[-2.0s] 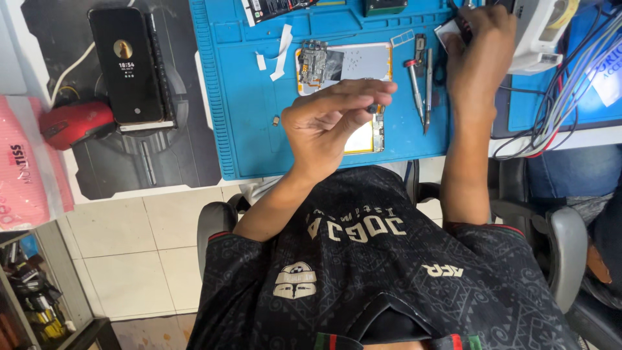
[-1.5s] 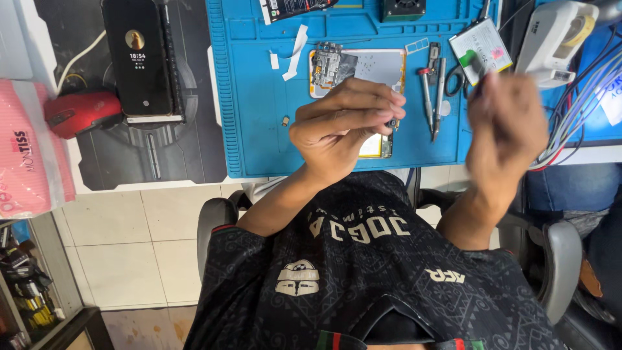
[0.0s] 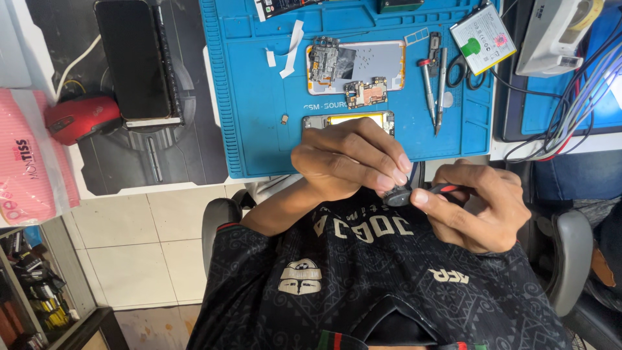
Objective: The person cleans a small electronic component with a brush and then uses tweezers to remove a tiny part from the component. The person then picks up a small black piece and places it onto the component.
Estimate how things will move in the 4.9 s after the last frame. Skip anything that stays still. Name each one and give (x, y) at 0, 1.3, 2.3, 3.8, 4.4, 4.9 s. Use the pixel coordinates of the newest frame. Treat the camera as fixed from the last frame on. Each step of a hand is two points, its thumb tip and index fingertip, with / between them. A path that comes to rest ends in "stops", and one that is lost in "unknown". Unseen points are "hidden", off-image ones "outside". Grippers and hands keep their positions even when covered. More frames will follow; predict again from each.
red and black cleaning brush: (443, 191) (450, 195) (465, 165) (459, 154) (507, 67) (484, 72)
small black camera module: hidden hidden (402, 152) hidden (368, 93) hidden
left hand: (398, 188)/(388, 182) (398, 190)/(389, 183) (399, 158)/(398, 145) (388, 133)/(366, 113) (364, 102)/(363, 81) (347, 101)/(348, 86)
right hand: (429, 197)/(415, 197) (435, 198)/(425, 198) (443, 158)/(438, 147) (438, 153)/(428, 133) (515, 85)/(512, 52) (448, 78)/(451, 63)

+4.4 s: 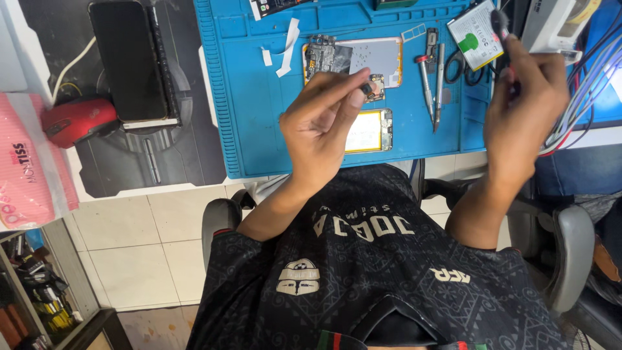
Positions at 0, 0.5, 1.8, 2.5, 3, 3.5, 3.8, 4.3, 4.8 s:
red and black cleaning brush: (507, 60) (486, 66) stops
phone circuit board with copper shield: (372, 89) (372, 89) (381, 86) (381, 102) stops
left hand: (362, 98)/(361, 77) (345, 97)/(347, 83) (368, 104)/(368, 89) (365, 109)/(363, 94) stops
right hand: (516, 79)/(513, 46) (448, 73)/(450, 57) (402, 97)/(412, 88) (397, 93)/(398, 80) (375, 107)/(386, 75) stops

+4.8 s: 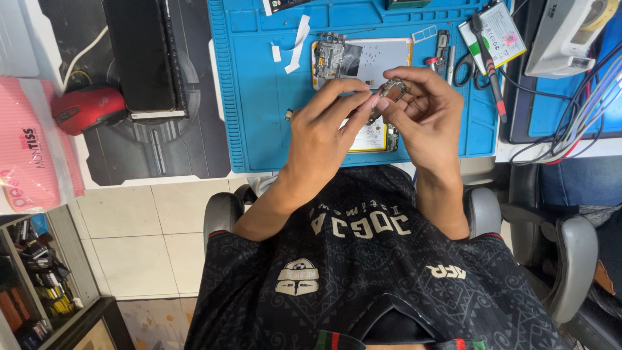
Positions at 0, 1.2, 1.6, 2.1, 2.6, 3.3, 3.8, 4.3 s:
phone circuit board with copper shield: (387, 97) (393, 99) (396, 102) (400, 111) (398, 106) stops
left hand: (372, 102)/(368, 92) (373, 106)/(369, 94) (373, 115)/(370, 99) (379, 121)/(373, 107) (378, 116)/(374, 105) (376, 109)/(374, 99) stops
right hand: (378, 101)/(389, 72) (382, 106)/(397, 78) (387, 111)/(402, 83) (386, 119)/(403, 97) (385, 115)/(401, 90) (392, 110)/(418, 65) (390, 110)/(421, 67) (387, 108)/(415, 72)

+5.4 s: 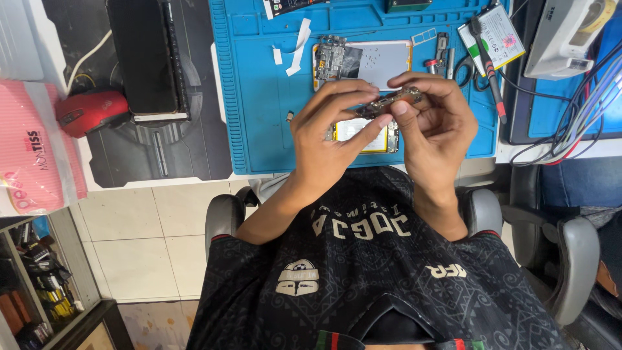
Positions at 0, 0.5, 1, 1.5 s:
left hand: (386, 115)/(374, 91) (384, 103)/(377, 91) stops
right hand: (397, 102)/(410, 87) (400, 98)/(414, 85) (412, 94)/(416, 81) (401, 96)/(413, 82)

